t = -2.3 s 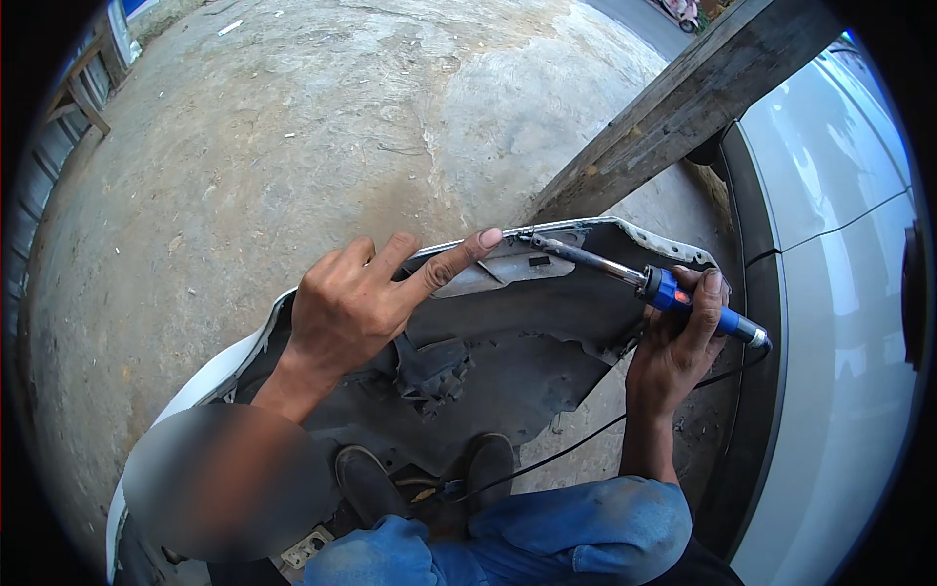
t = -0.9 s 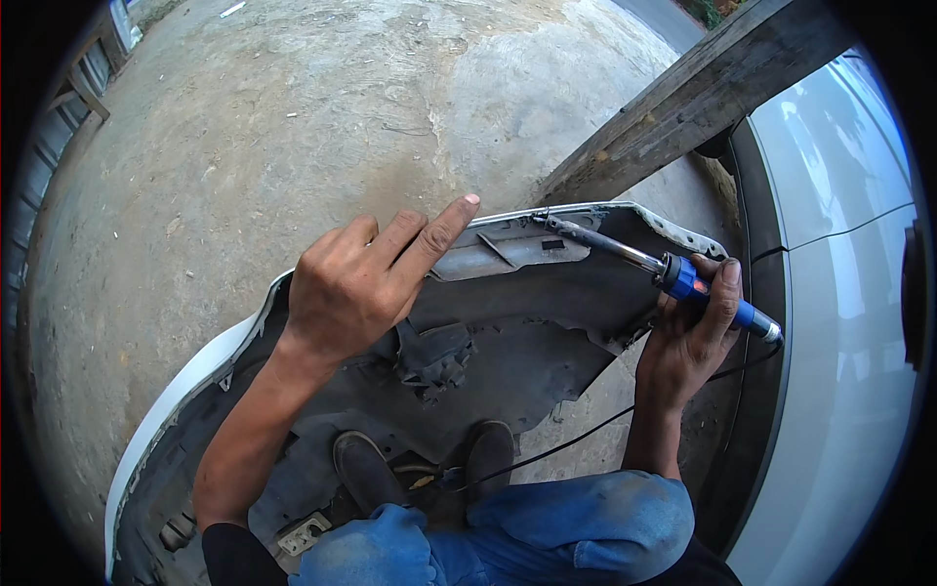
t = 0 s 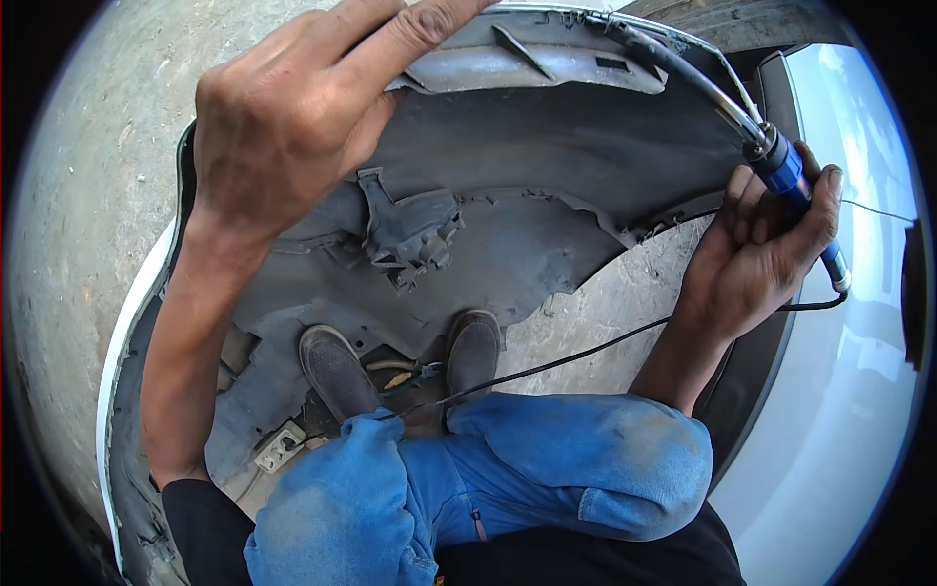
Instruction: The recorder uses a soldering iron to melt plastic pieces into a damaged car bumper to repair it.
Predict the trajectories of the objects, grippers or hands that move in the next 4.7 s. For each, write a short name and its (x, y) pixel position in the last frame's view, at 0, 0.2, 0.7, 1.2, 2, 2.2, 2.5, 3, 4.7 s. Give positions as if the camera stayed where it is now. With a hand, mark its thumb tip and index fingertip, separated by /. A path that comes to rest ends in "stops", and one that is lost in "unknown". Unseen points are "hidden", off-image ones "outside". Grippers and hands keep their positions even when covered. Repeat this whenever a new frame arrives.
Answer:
blue-handled soldering iron: (770, 152) (766, 148) (736, 177) (730, 171) (728, 171) (731, 172) (729, 171) (728, 175) (733, 170)
gray ribbed plastic bracket: (476, 59) (472, 63) (474, 94) (465, 91) (472, 92) stops
left hand: (342, 75)/(471, 8) (340, 77)/(444, 5) (356, 87)/(485, 19) (339, 104)/(486, 19) (361, 95)/(495, 39) (359, 93)/(494, 40) (362, 91)/(494, 40) (370, 104)/(495, 39) (404, 102)/(496, 70)
right hand: (830, 188)/(782, 137) (825, 184)/(781, 135) (810, 207)/(769, 176) (776, 200)/(782, 164) (793, 205)/(775, 162) (799, 204)/(777, 170) (793, 201)/(772, 171) (791, 201)/(765, 174) (781, 193)/(772, 156)

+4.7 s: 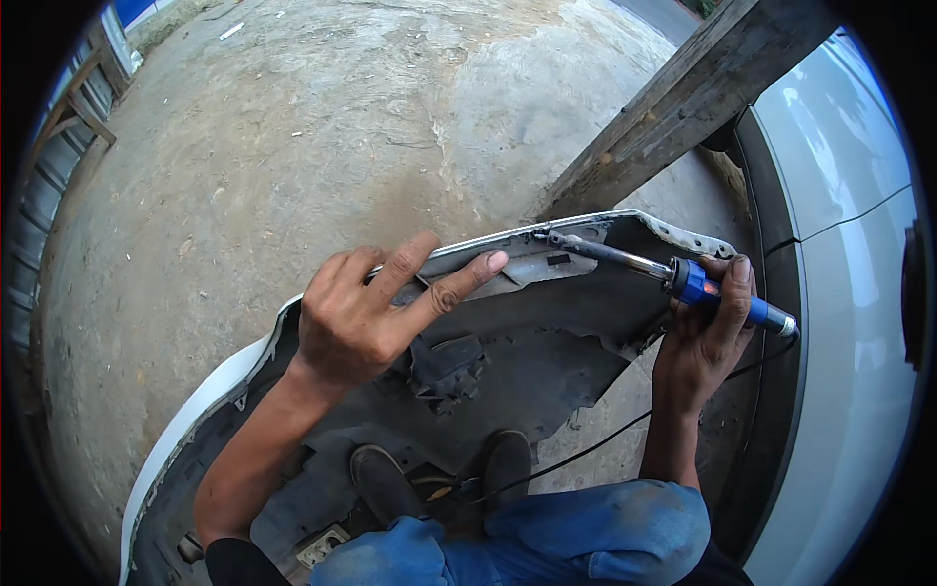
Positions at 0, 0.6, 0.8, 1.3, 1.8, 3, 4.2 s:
blue-handled soldering iron: (684, 278) (685, 282) (684, 282) (682, 279) (681, 278) (682, 279) (704, 271)
left hand: (430, 284)/(487, 260) (433, 285)/(492, 261) (436, 283)/(493, 258) (434, 281)/(489, 258) (433, 282)/(488, 256) (437, 281)/(488, 256) (455, 271)/(508, 246)
right hand: (727, 282)/(716, 252) (696, 296)/(734, 253) (705, 295)/(733, 252) (699, 292)/(727, 251) (692, 294)/(729, 249) (695, 291)/(730, 246) (713, 288)/(746, 247)

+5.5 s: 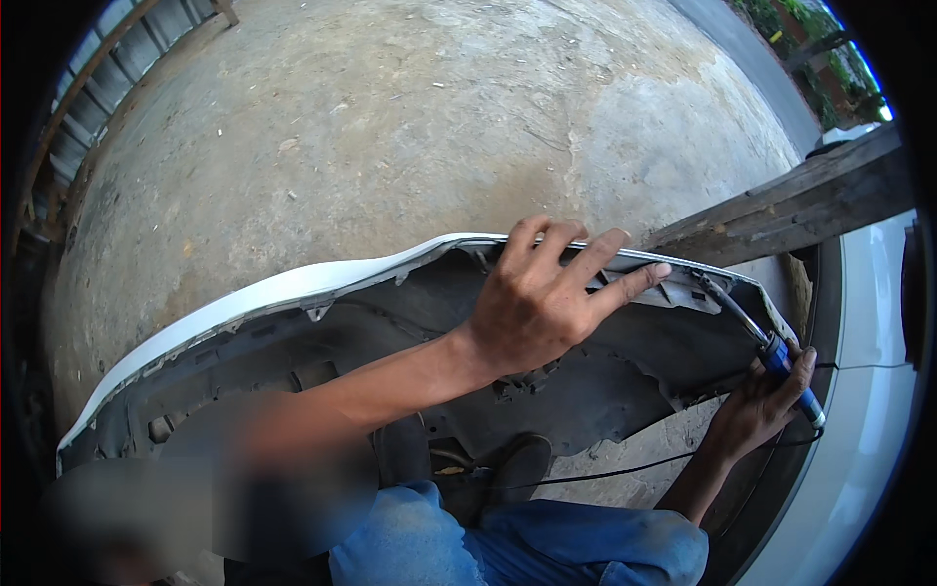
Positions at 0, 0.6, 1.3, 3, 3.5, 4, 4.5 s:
blue-handled soldering iron: (773, 352) (754, 354) (753, 360) (755, 350) stops
gray ribbed plastic bracket: (630, 280) (610, 278) stops
left hand: (609, 283)/(659, 271) (573, 275)/(639, 268) (575, 275)/(636, 268) (563, 270)/(634, 261) (561, 269)/(633, 260) unknown
right hand: (769, 363)/(806, 343) (759, 368)/(797, 345) (785, 375)/(774, 355) (760, 366)/(797, 340) stops

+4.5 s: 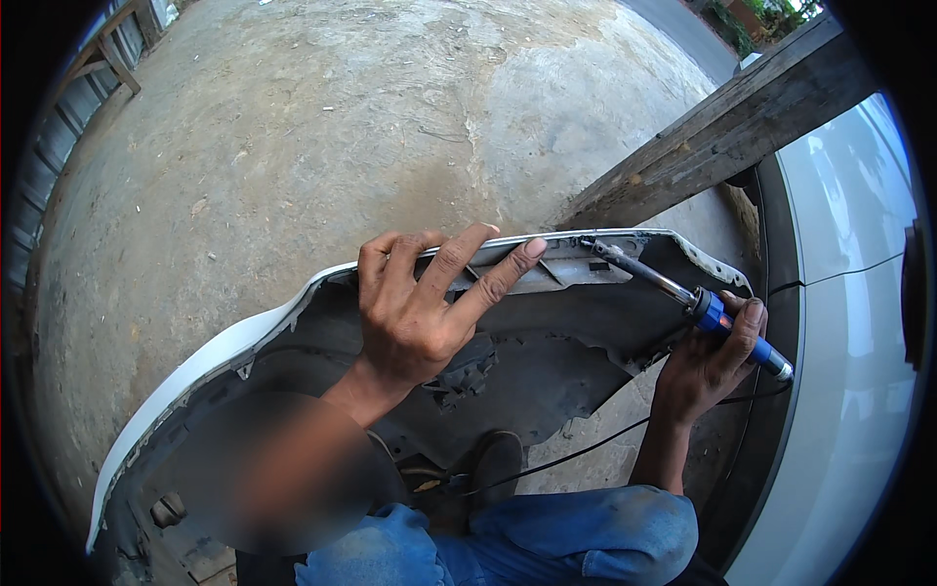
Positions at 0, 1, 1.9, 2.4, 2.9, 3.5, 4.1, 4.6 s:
blue-handled soldering iron: (703, 306) (707, 315) (701, 298) (701, 298) (699, 303) (752, 330) (738, 328) (705, 352)
right hand: (713, 324)/(750, 290) (717, 322)/(758, 300) (724, 312)/(739, 281) (707, 307)/(745, 275) (738, 310)/(738, 285) (771, 368)/(764, 342) (759, 349)/(747, 335) (735, 392)/(713, 378)

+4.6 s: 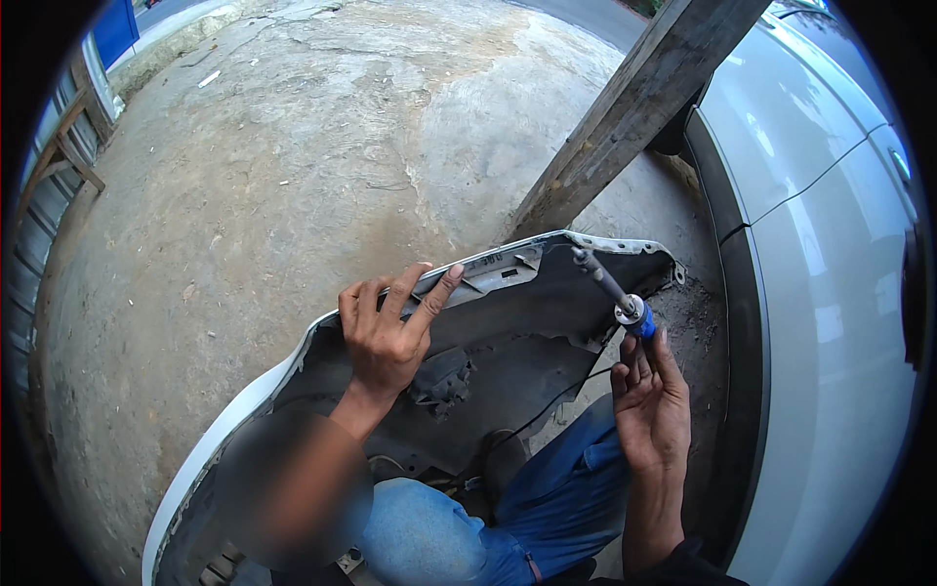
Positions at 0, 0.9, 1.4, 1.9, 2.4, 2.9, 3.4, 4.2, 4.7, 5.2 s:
blue-handled soldering iron: (631, 312) (622, 316) (700, 332) (686, 266) (586, 352) (590, 289) (587, 271) (584, 265) (582, 266) (596, 283)
gray ribbed plastic bracket: (452, 290) (452, 293) (460, 303) (465, 302) (476, 300) (461, 297) (461, 301) (463, 298) (464, 298) (450, 324)
left hand: (414, 302)/(458, 269) (414, 306)/(457, 272) (420, 316)/(460, 283) (431, 310)/(458, 268) (428, 324)/(469, 249) (421, 314)/(463, 244) (430, 322)/(468, 258) (436, 330)/(473, 287) (427, 324)/(476, 290) (429, 424)/(435, 400)
right hand: (667, 337)/(646, 331) (658, 310)/(637, 314) (692, 329)/(677, 309) (663, 313)/(646, 322) (583, 406)/(562, 393) (548, 297)/(542, 308) (531, 276)/(530, 296) (537, 277)/(534, 295) (534, 275)/(531, 293) (548, 294)/(547, 315)

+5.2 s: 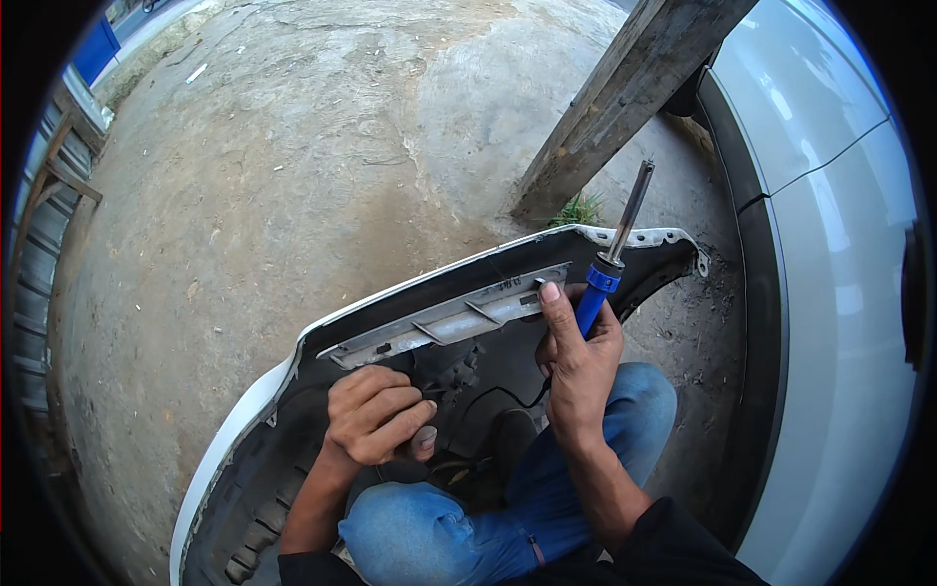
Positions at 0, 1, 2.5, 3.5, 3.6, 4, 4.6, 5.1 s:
blue-handled soldering iron: (606, 271) (533, 359) (470, 407) (485, 405) (487, 404) (487, 408) (502, 389) (470, 402)
gray ribbed plastic bracket: (447, 319) (263, 443) (244, 464) (245, 491) (245, 490) (245, 491) (258, 459) (258, 458)
left hand: (430, 422)/(435, 398) (265, 439)/(276, 415) (264, 458)/(271, 430) (274, 481)/(258, 434) (276, 480)/(260, 436) (271, 484)/(260, 443) (267, 456)/(270, 425) (270, 456)/(272, 422)
right hand: (553, 285)/(553, 305) (534, 415)/(529, 347) (489, 434)/(470, 381) (500, 434)/(484, 379) (503, 433)/(487, 378) (504, 434)/(489, 380) (506, 425)/(494, 370) (492, 427)/(475, 379)

